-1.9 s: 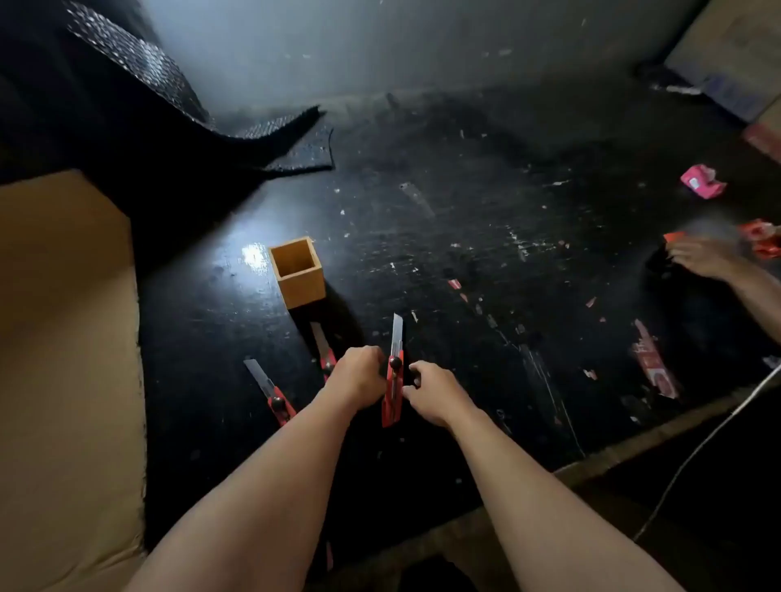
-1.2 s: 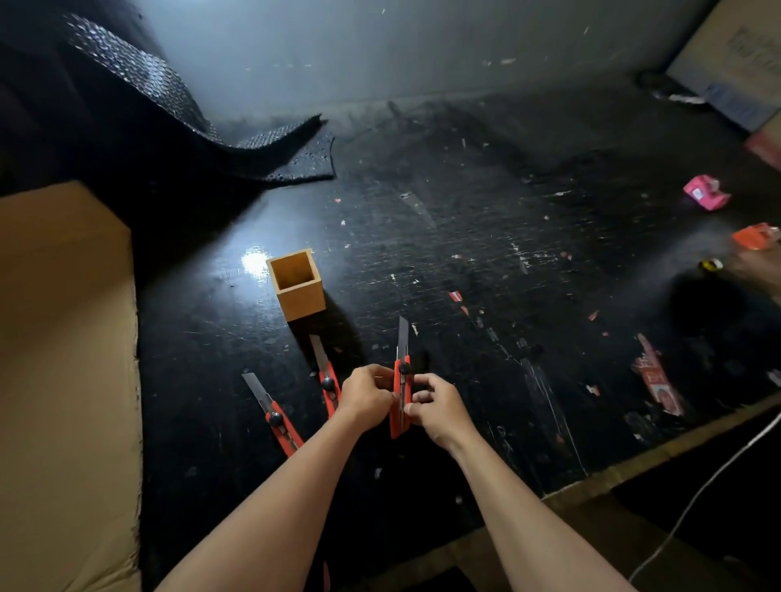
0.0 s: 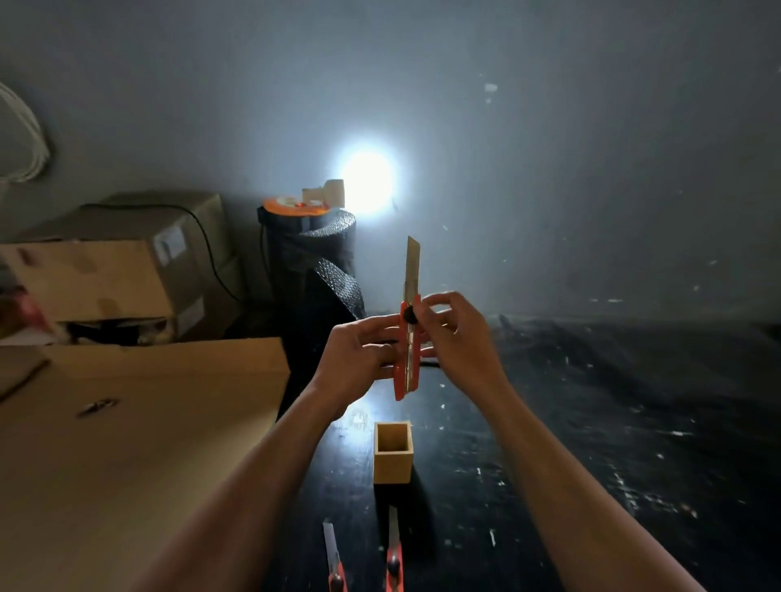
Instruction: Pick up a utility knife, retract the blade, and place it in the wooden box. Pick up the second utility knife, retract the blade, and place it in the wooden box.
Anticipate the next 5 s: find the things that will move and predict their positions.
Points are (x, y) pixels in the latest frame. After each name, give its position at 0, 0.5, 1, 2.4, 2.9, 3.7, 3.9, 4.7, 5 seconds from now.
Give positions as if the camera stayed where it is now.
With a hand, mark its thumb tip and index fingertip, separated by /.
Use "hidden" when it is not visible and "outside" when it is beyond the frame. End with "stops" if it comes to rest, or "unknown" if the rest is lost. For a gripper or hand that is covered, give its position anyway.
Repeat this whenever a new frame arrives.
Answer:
red utility knife: (409, 338) (414, 334) (418, 321) (419, 334) (412, 364) (395, 417) (392, 423) (402, 429) (402, 429)
left hand: (398, 349)/(409, 326) (399, 345)/(411, 316) (409, 331)/(419, 303) (406, 346)/(419, 317) (398, 369)/(405, 355) (402, 453)/(380, 421) (402, 450)/(386, 424) (385, 495)/(378, 479) (389, 580)/(387, 557)
right hand: (416, 301)/(419, 303) (422, 332)/(421, 334) (414, 349)/(420, 339) (428, 335)/(430, 321) (418, 345)/(417, 341) (400, 410)/(399, 408) (395, 416)/(395, 417) (419, 463)/(420, 456) (407, 560)/(403, 545)

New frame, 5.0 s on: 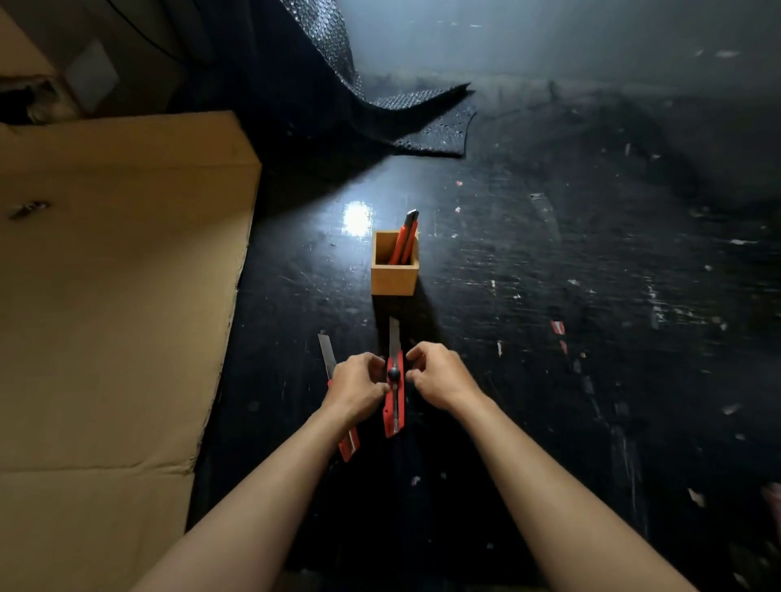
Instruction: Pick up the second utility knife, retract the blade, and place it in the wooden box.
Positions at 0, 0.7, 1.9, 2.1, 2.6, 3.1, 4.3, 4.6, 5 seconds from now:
red utility knife: (394, 388) (402, 369) (468, 60) (476, 37) outside outside (407, 172) (400, 207) (384, 231)
left hand: (389, 388)/(387, 367) (397, 383)/(401, 354) (427, 116)/(453, 32) (440, 92)/outside (464, 49)/outside (463, 49)/outside (362, 232)/(362, 199) (389, 275)/(359, 231) (387, 270)/(373, 233)
right hand: (408, 372)/(405, 358) (409, 385)/(408, 361) (474, 106)/(463, 95) (481, 125)/(471, 107) (487, 105)/(487, 67) (486, 100)/(471, 64) (421, 148)/(423, 138) (408, 185)/(410, 180) (393, 218)/(391, 217)

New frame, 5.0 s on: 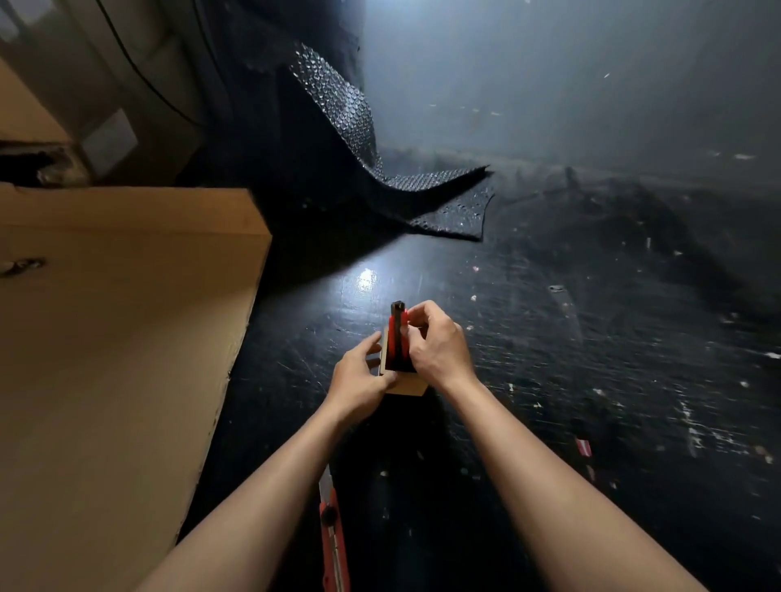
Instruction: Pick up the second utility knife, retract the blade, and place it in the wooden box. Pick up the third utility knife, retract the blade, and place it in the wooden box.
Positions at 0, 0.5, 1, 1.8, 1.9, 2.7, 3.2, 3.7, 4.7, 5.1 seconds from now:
red utility knife: (332, 537) (332, 537) (332, 537) outside outside (512, 534) (665, 588) hidden hidden hidden
left hand: (398, 380)/(384, 331) (394, 384)/(376, 345) (327, 514)/(323, 480) outside/(327, 560) outside/(329, 549) (440, 425)/(473, 379) (467, 405)/(522, 346) (472, 383)/(512, 310) (481, 349)/(506, 247) (478, 335)/(502, 225)
right hand: (409, 323)/(406, 320) (422, 332)/(420, 328) (360, 506)/(360, 485) outside/(329, 575) outside/(328, 570) (489, 379)/(489, 351) (582, 300)/(555, 278) (534, 418)/(530, 409) (529, 401)/(534, 375) (536, 379)/(514, 345)

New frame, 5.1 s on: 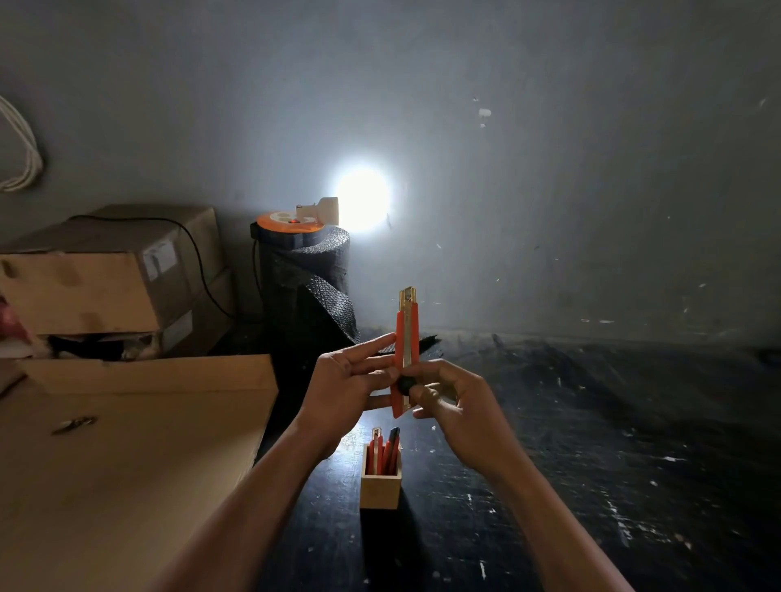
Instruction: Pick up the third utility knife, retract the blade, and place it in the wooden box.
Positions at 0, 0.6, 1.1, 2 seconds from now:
red utility knife: (406, 352) (407, 366) (400, 396) (388, 450)
left hand: (393, 374)/(397, 338) (393, 391)/(400, 355) (360, 442)/(355, 421) (385, 476)/(368, 444)
right hand: (411, 383)/(400, 369) (414, 350)/(416, 331) (405, 391)/(407, 385) (393, 449)/(390, 446)

